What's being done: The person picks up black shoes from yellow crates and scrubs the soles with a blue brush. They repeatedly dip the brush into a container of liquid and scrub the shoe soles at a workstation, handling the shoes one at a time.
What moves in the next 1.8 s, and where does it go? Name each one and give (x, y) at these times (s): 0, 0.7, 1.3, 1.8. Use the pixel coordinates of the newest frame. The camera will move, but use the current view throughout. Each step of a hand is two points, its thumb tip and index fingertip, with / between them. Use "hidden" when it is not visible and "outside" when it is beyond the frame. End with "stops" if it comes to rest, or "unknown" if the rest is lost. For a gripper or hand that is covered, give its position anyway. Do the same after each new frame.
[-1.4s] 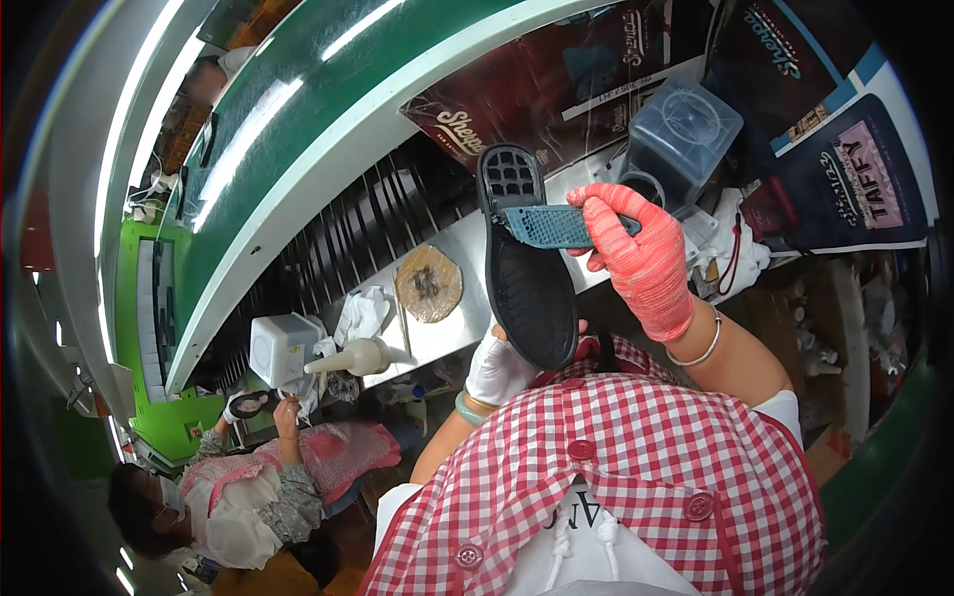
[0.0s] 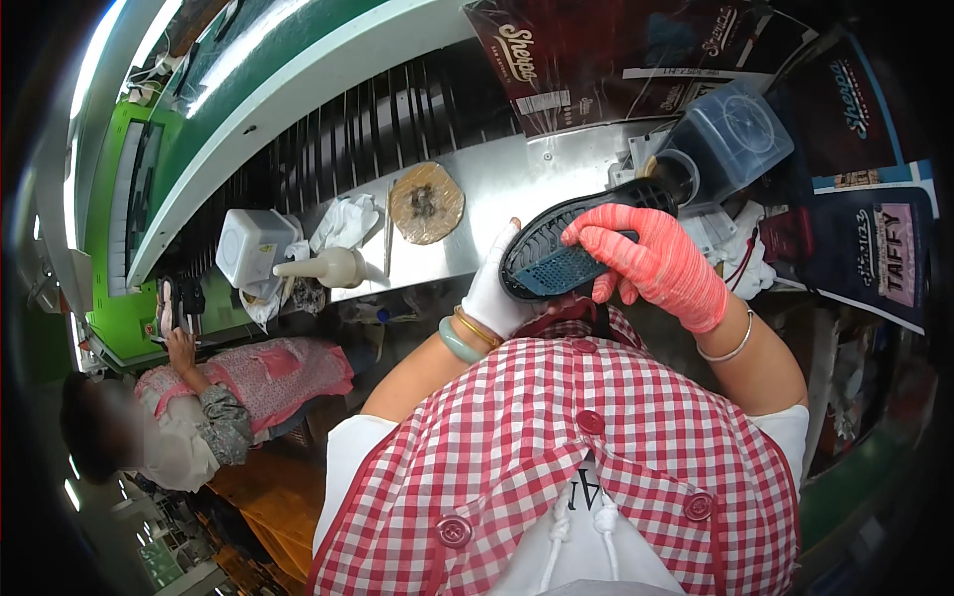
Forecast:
black shoe sole: (589, 231) (569, 274) (558, 273) (558, 241)
blue brush: (578, 262) (580, 266) (617, 265) (645, 232)
left hand: (508, 222)/(562, 232) (512, 225)/(555, 251) (499, 214)/(546, 245) (489, 213)/(542, 234)
right hand: (590, 232)/(572, 242) (585, 244)/(575, 249) (617, 245)/(609, 249) (666, 216)/(651, 212)

